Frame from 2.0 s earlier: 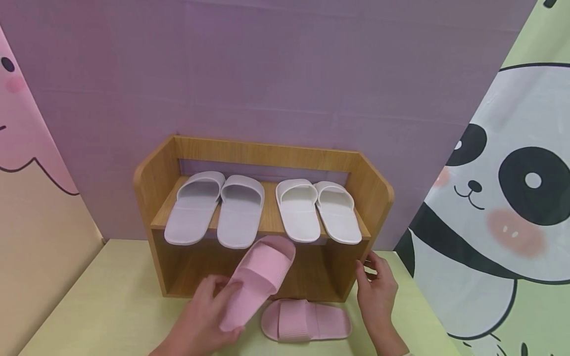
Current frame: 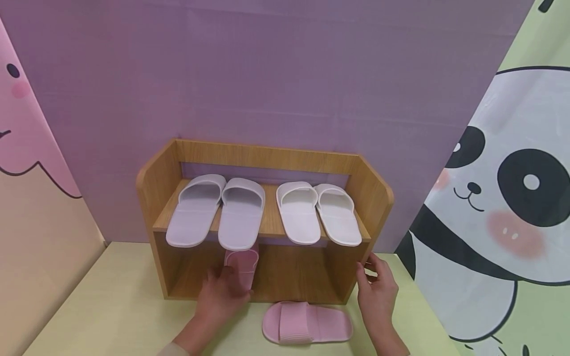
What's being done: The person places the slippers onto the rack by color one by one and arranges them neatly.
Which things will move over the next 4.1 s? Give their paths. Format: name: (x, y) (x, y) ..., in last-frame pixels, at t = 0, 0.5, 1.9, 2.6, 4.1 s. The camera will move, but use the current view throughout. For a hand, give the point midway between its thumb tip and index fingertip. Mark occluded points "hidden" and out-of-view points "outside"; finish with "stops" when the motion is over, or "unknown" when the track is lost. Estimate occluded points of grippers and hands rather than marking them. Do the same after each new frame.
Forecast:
left hand: (255, 279) (254, 279) (249, 281) (196, 273) (177, 255)

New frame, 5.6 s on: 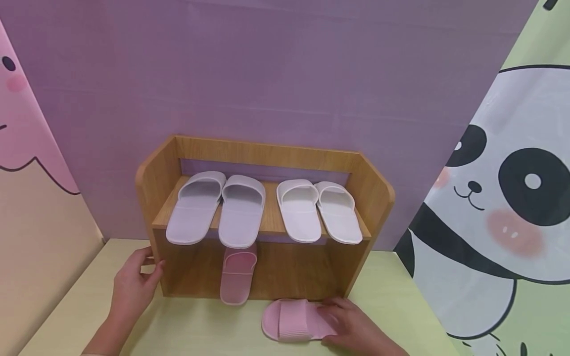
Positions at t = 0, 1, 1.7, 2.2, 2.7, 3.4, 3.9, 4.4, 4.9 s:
pink slipper: (306, 320) (304, 321) (299, 313) (296, 283) (295, 265) (287, 262) (282, 262) (279, 264) (277, 265)
right hand: (325, 319) (330, 325) (325, 315) (322, 295) (317, 280) (303, 272) (296, 270) (291, 272) (289, 271)

